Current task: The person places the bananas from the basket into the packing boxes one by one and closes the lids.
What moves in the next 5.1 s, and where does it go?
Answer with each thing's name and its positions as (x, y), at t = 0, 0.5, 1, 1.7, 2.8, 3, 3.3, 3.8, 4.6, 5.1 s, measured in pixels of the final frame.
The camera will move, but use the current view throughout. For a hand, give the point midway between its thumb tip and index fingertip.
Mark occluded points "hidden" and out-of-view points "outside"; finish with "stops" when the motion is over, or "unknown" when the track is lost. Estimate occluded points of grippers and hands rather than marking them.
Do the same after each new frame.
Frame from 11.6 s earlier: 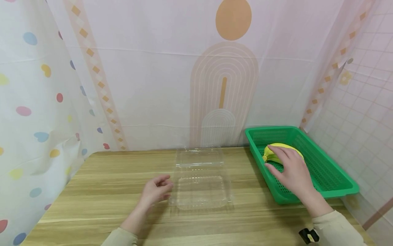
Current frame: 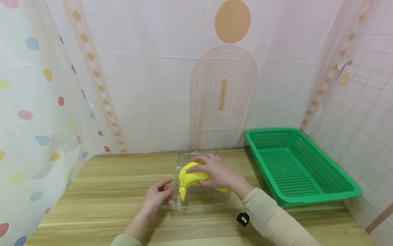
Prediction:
bunch of yellow bananas: (198, 176) (196, 183) (197, 184) (197, 184) (199, 183) stops
left hand: (165, 184) (165, 184) (165, 184) (165, 184) (165, 184) (165, 184) (165, 184) (165, 184) (161, 180) (159, 169)
right hand: (184, 176) (181, 183) (180, 184) (180, 183) (187, 175) (190, 175) (196, 170) (206, 162) (215, 159) (219, 156)

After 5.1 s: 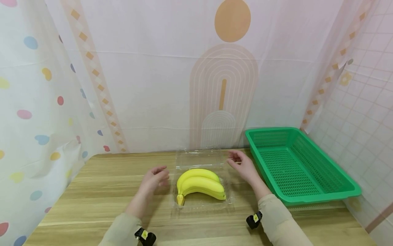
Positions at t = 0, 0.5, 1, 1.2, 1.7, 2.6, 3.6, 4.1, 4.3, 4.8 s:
clear plastic clamshell box: (201, 180) (201, 180) (201, 180) (201, 180) (201, 178) (201, 174) (200, 168) stops
left hand: (159, 168) (160, 162) (160, 160) (161, 160) (164, 159) (164, 156) stops
right hand: (219, 155) (219, 154) (219, 154) (219, 154) (217, 155) (216, 151) (216, 148) (217, 148) (217, 148) (218, 151)

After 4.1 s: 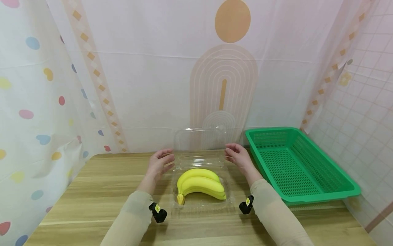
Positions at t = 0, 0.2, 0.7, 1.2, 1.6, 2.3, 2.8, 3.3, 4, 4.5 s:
clear plastic clamshell box: (201, 168) (201, 168) (201, 169) (201, 170) (201, 173) (201, 178) (201, 181) (201, 183) stops
left hand: (165, 152) (164, 153) (164, 155) (164, 157) (163, 160) (163, 166) (164, 172) (164, 176) (164, 180) (163, 181)
right hand: (217, 148) (217, 148) (218, 151) (218, 154) (219, 156) (221, 162) (221, 167) (221, 172) (221, 175) (222, 175)

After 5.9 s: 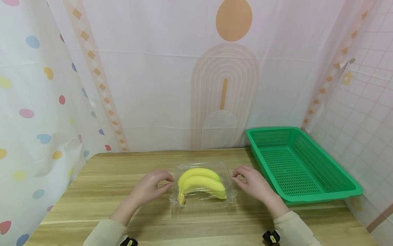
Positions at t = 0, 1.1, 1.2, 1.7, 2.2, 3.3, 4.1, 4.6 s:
left hand: (164, 182) (161, 185) (162, 186) (164, 190) (165, 192) (166, 197) stops
right hand: (224, 178) (226, 178) (225, 179) (224, 182) (223, 184) (222, 189) stops

